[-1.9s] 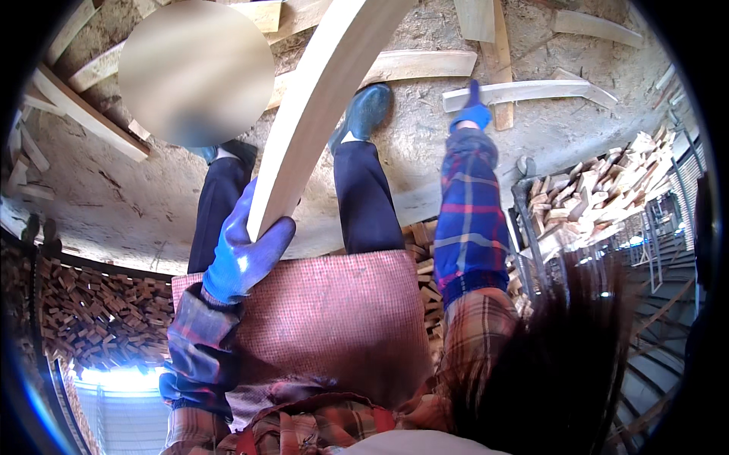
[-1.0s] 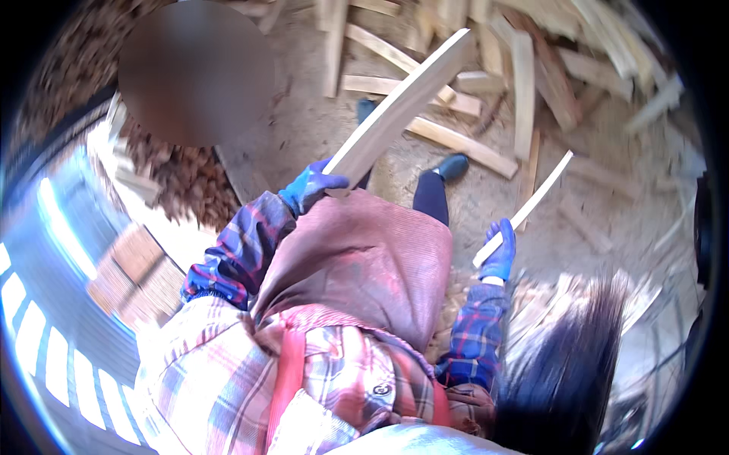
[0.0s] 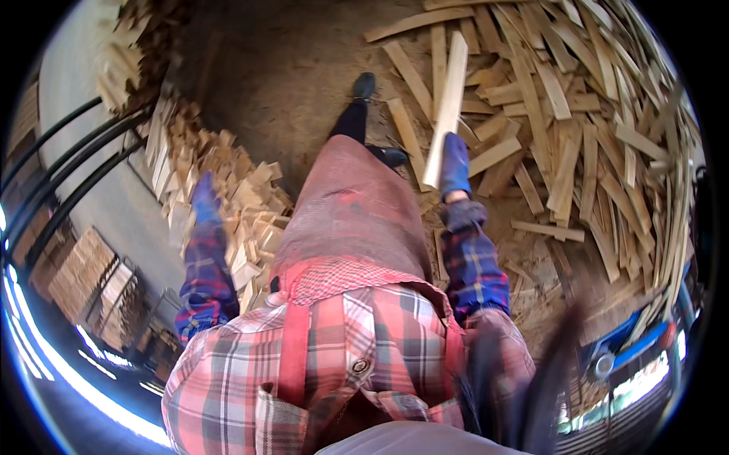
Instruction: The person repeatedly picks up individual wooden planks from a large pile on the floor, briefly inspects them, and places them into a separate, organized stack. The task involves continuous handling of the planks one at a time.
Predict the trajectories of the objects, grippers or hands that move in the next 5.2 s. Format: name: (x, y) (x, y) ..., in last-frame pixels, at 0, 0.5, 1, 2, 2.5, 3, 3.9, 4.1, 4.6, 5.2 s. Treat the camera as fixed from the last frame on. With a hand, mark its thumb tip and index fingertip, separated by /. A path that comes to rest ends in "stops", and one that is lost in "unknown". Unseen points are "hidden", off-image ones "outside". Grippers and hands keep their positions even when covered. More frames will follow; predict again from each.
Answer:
pale curved wooden plank: (447, 108) (390, 61) (372, 22) (393, 59) (388, 64) (396, 62) (371, 14) (363, 11) (364, 17) (382, 10)
light wooden plank: (418, 20) (418, 20) (418, 20) (394, 65) hidden hidden hidden hidden hidden hidden
long curved wooden plank: (439, 68) (439, 68) (439, 68) (417, 86) (393, 81) (397, 76) hidden hidden hidden hidden
pale wooden plank with knot: hidden hidden hidden (479, 113) (479, 113) (464, 126) (379, 10) (374, 6) (383, 6) (394, 4)
yellowish wooden plank: hidden hidden hidden hidden hidden hidden (477, 16) (477, 16) (471, 28) outside
left hand: (209, 176)/(216, 172) (389, 93)/(388, 97) (369, 46)/(364, 45) (388, 85)/(381, 88) (391, 93)/(381, 99) (392, 80)/(386, 90) (359, 17)/(362, 36) (351, 12)/(343, 23) (357, 1)/(342, 15) (386, 13)/(374, 24)
right hand: (451, 135)/(444, 133) (418, 105)/(412, 107) (411, 24)/(424, 41) (416, 84)/(424, 90) (473, 107)/(481, 126) (447, 127)/(452, 138) (340, 22)/(359, 29) (400, 41)/(408, 47) (465, 53)/(480, 58) (453, 32)/(441, 46)

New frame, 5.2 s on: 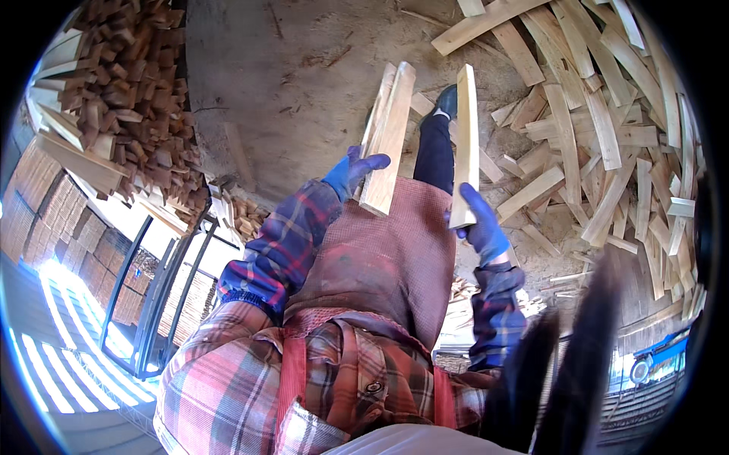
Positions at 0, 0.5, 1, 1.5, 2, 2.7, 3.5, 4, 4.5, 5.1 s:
pale curved wooden plank: (379, 134) (383, 121) (370, 175) hidden hidden hidden hidden hidden hidden hidden
yellowish wooden plank: (466, 144) (395, 123) hidden hidden hidden hidden hidden hidden hidden hidden
long broad wooden plank: hidden hidden hidden hidden hidden hidden (580, 199) (580, 199) (580, 199) (560, 190)
left hand: (385, 153)/(378, 152) (400, 123)/(400, 135) (381, 225)/(373, 216) unknown
right hand: (466, 184)/(454, 198) (382, 145)/(398, 147) (426, 152)/(389, 150) unknown

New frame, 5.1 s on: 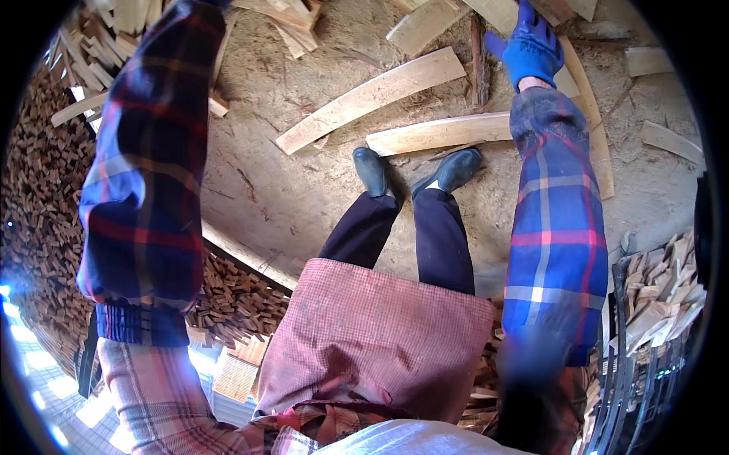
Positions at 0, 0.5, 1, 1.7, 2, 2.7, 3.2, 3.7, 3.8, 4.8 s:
smooth curved wooden plank: (510, 23) (587, 81) (588, 127) outside outside (298, 419) (301, 419) (287, 430) (283, 425) hidden
long broad wooden plank: outside outside outside (313, 320) outside outside outside outside outside hidden
left hand: outside outside outside (250, 373)/(230, 319) outside outside (313, 423)/(323, 419) (287, 337)/(284, 320) (298, 349)/(294, 333) (184, 275)/(184, 269)
right hand: (490, 32)/(523, 1) (550, 137)/(574, 128) (565, 151)/(588, 144) (480, 400)/(469, 357) (378, 407)/(358, 397) (305, 373)/(303, 356) (320, 368)/(311, 357) (298, 391)/(301, 381) (292, 394)/(294, 387) (360, 341)/(361, 326)

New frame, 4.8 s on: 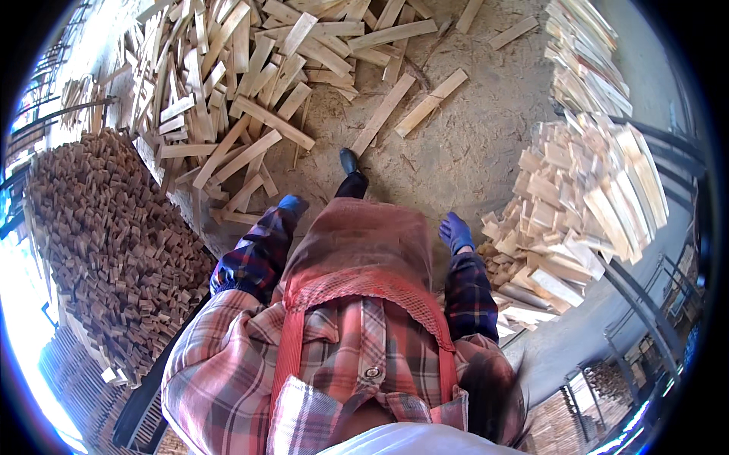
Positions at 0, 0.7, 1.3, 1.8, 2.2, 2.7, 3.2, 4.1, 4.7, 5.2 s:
speckled wooden plank: (383, 114) (393, 109) (392, 143) (334, 137) (336, 151) (343, 101) (337, 92) hidden hidden hidden
light tan wooden plank: (432, 102) (432, 104) (376, 122) (309, 122) (315, 129) (315, 78) (297, 73) hidden hidden hidden
flat wide wooden plank: hidden hidden hidden hidden hidden outside outside (237, 186) (338, 262) (405, 323)
left hand: (313, 199)/(310, 202) (372, 144)/(359, 132) (386, 150)/(389, 158) (337, 138)/(345, 142) (342, 148)/(345, 152) (344, 104)/(350, 109) (335, 89)/(338, 93) (233, 296)/(237, 296) (336, 245)/(339, 240) (394, 325)/(399, 317)
right hand: (450, 210)/(446, 213) (420, 116)/(434, 123) (396, 142)/(393, 151) (343, 143)/(345, 146) (360, 84)/(359, 85) outside outside (258, 162)/(270, 174) (283, 186)/(296, 180) (276, 96)/(287, 93)

